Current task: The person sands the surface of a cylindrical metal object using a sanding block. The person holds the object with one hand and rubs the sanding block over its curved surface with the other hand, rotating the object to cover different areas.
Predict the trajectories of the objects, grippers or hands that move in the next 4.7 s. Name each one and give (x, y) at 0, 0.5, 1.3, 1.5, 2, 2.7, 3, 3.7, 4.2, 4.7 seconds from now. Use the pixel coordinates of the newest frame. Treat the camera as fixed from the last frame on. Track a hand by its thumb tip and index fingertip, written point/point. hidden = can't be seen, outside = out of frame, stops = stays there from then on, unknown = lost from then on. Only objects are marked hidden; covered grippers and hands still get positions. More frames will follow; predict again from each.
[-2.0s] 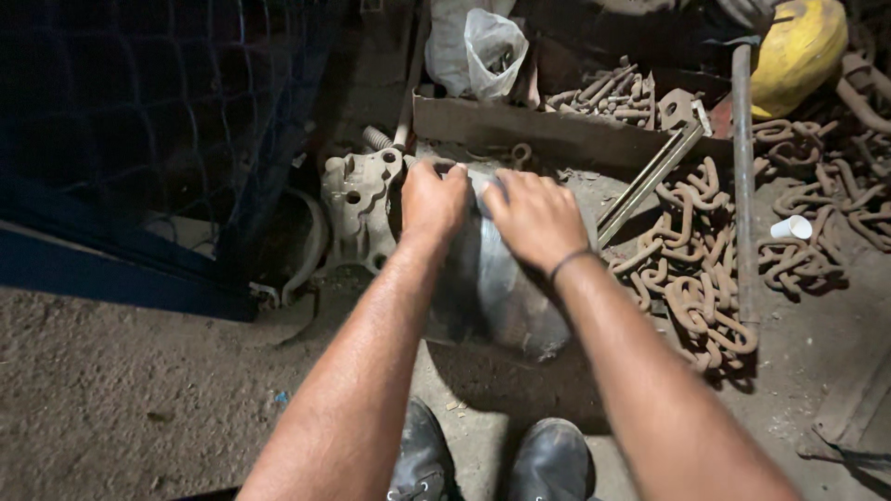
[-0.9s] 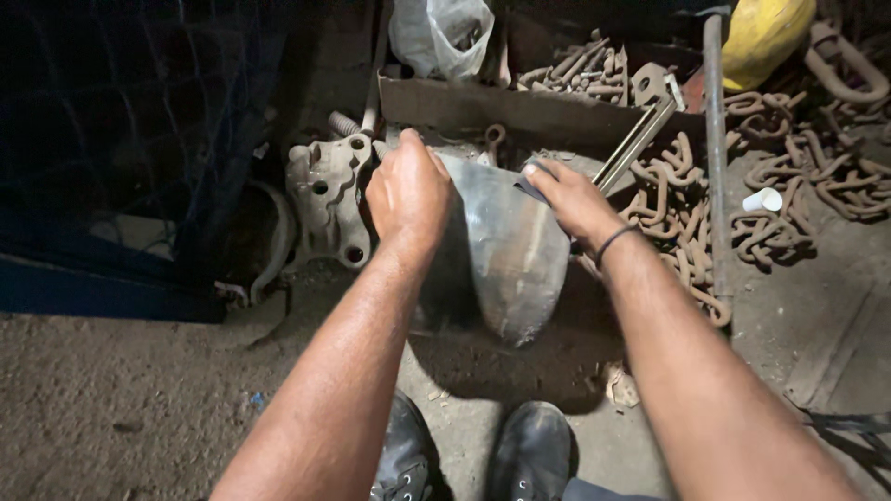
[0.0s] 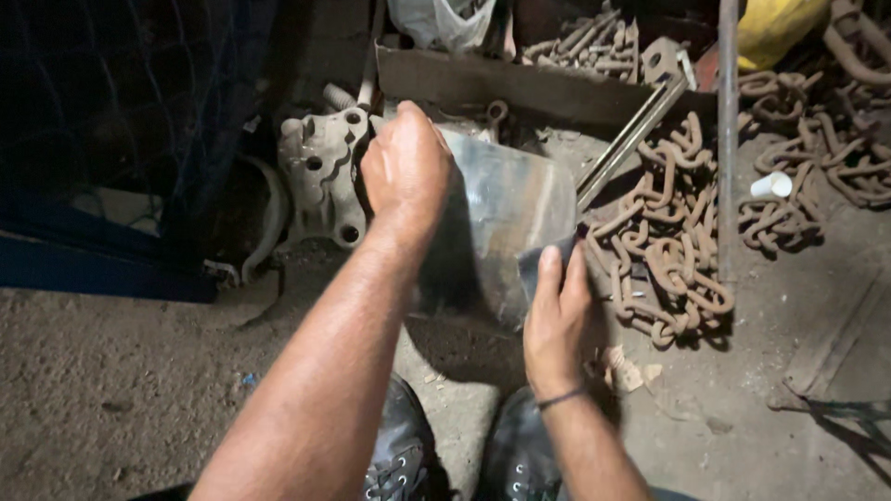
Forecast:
dark sandpaper pad: (547, 267) (556, 193) (552, 264) (564, 173) (560, 207) (532, 230) (524, 218) (543, 179) (537, 175) (528, 243)
right hand: (554, 241)/(558, 227) (561, 168)/(540, 174) (555, 238)/(573, 220) (555, 161)/(565, 145) (541, 210)/(545, 181) (512, 176)/(526, 157) (504, 200)/(530, 161) (526, 149)/(529, 141) (525, 178)/(538, 150) (522, 228)/(558, 181)

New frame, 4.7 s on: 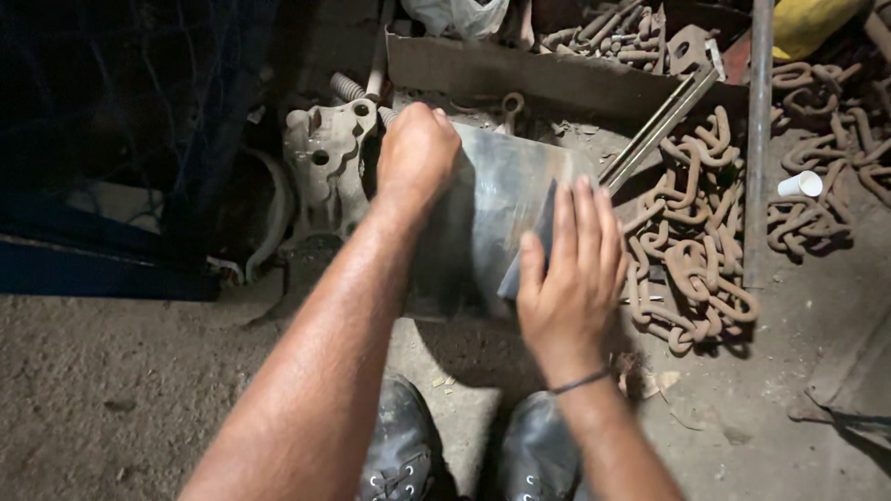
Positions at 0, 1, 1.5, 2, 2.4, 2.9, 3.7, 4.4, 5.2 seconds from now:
dark sandpaper pad: (537, 248) (513, 196) (501, 168) (553, 171) (577, 200) (584, 234) (536, 168) (525, 163) (529, 261)
left hand: (444, 114)/(435, 131) (435, 118)/(424, 123) (431, 121)/(423, 125) (438, 122)/(424, 124) (436, 131)/(427, 131) (435, 130)/(427, 131) (472, 132)/(456, 128) (473, 127)/(453, 124) (466, 127)/(450, 125)
right hand: (531, 233)/(570, 184) (469, 197)/(484, 152) (472, 156)/(486, 122) (538, 145)/(551, 130) (572, 190)/(596, 163) (566, 214)/(592, 192) (529, 141)/(530, 147) (506, 161)/(519, 130) (459, 286)/(497, 228)

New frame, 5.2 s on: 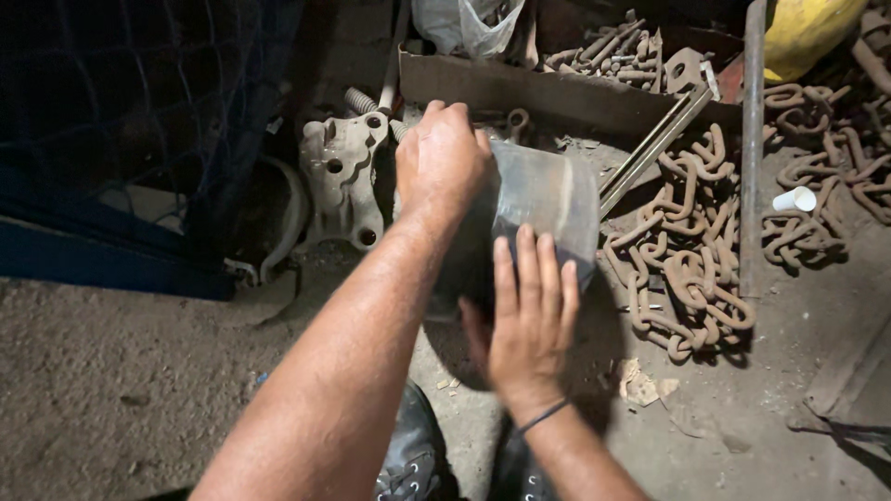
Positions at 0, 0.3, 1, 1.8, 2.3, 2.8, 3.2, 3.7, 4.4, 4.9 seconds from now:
large hollow metal cylinder: (501, 225) (506, 226) (498, 233) (498, 237) (505, 239) (497, 242) (510, 254) (509, 251) (504, 247) (502, 245)
dark sandpaper pad: (540, 262) (552, 172) (560, 199) (573, 232) (576, 255) (569, 251) (574, 184) (572, 179) (578, 200) (574, 188)
left hand: (479, 130)/(463, 128) (484, 132)/(468, 127) (477, 130)/(459, 125) (455, 148)/(451, 151) (455, 143)/(451, 152) (444, 152)/(440, 162) (452, 160)/(440, 175) (454, 159)/(441, 173) (444, 157)/(436, 174) (441, 157)/(429, 173)
right hand: (471, 285)/(509, 229) (542, 150)/(553, 135) (547, 186)/(564, 160) (563, 221)/(578, 191) (571, 240)/(594, 205) (561, 233)/(582, 198) (556, 165)/(556, 153) (556, 166)/(557, 158) (560, 199)/(563, 175) (554, 174)/(559, 154)

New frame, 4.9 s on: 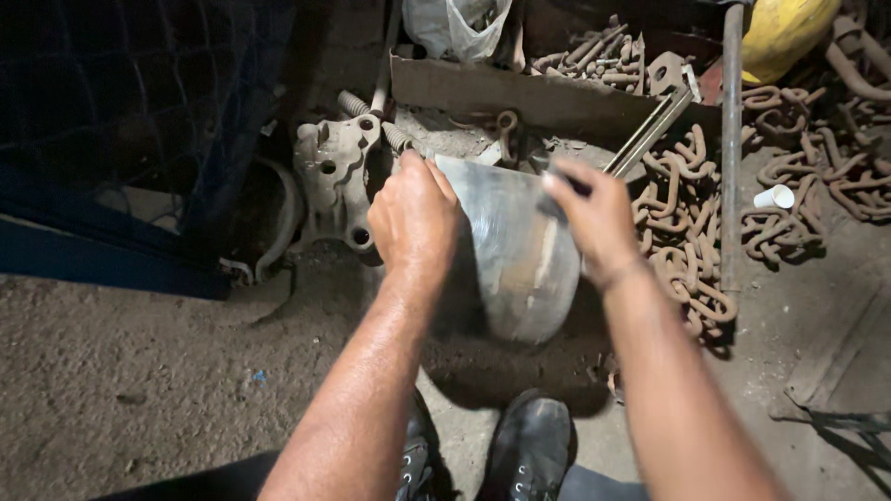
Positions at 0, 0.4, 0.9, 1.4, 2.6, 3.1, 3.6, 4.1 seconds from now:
large hollow metal cylinder: (493, 250) (497, 256) (498, 257) (494, 249) (495, 248) (528, 240) (509, 236) (501, 234)
dark sandpaper pad: (562, 195) (557, 185) (571, 208) (538, 248) (520, 242) (556, 242) (520, 237) (463, 157)
left hand: (432, 164)/(421, 179) (437, 170)/(428, 183) (440, 170)/(430, 184) (440, 155)/(438, 166) (444, 121)/(417, 124) (563, 200)/(543, 188) (558, 257)/(540, 198) (548, 156)/(509, 125)
right hand: (543, 181)/(548, 161) (542, 168)/(543, 159) (547, 191)/(552, 174) (519, 248)/(535, 211) (472, 263)/(477, 208) (642, 200)/(641, 177) (603, 176)/(585, 193) (590, 193)/(579, 203)

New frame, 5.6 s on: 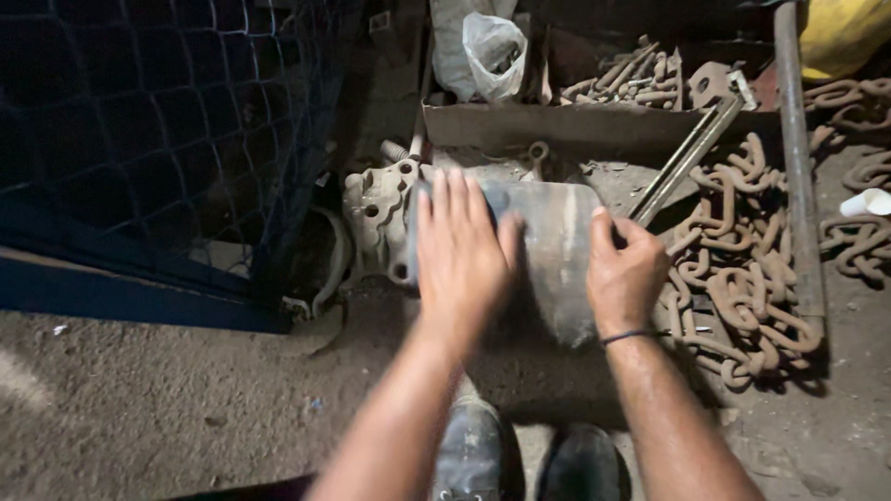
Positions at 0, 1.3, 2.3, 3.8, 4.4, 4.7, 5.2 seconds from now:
large hollow metal cylinder: (507, 262) (520, 259) (516, 256) (514, 244) stops
dark sandpaper pad: (452, 225) (524, 286) (501, 190) (484, 252) (487, 234) (509, 210) (499, 204)
left hand: (515, 218)/(466, 181) (577, 301)/(538, 235) (541, 188)/(501, 178) (533, 275)/(486, 219) (534, 255)/(485, 199) (563, 217)/(510, 165) (560, 212)/(500, 162)
right hand: (603, 206)/(607, 217) (602, 200)/(599, 210) (593, 197)/(599, 206) (592, 180)/(595, 193) (595, 182)/(597, 193) (597, 181)/(598, 198) (596, 178)/(601, 190)

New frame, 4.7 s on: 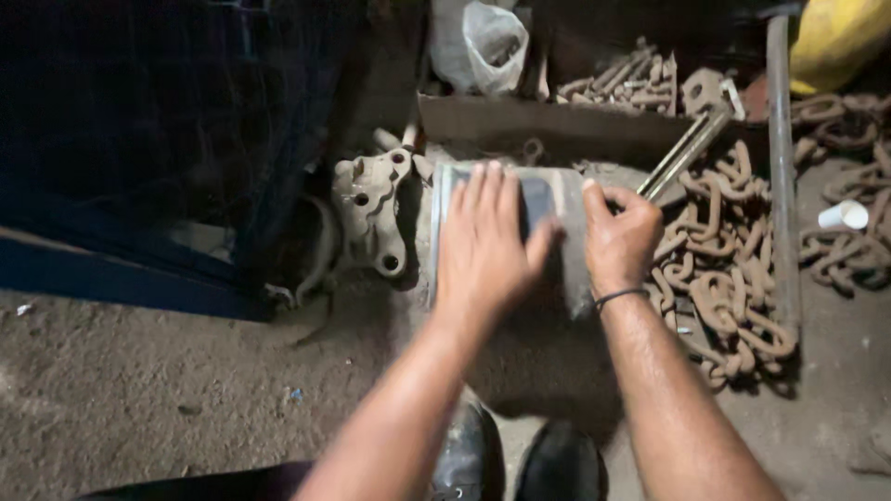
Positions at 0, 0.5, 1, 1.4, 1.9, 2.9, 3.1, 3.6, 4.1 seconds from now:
dark sandpaper pad: (504, 209) (493, 202) (494, 187) (487, 181) (508, 234) (506, 246) (491, 203) (499, 265) (509, 292)
left hand: (557, 218)/(506, 164) (553, 212)/(496, 161) (552, 181)/(497, 151) (541, 185)/(495, 153) (563, 265)/(522, 196) (555, 274)/(524, 213) (535, 218)/(501, 172) (547, 295)/(513, 234) (563, 310)/(525, 248)
right hand: (589, 183)/(589, 201) (588, 180)/(593, 192) (587, 177)/(588, 191) (587, 176)/(588, 189) (585, 175)/(584, 188) (590, 170)/(585, 188) (583, 169)/(581, 187) stops

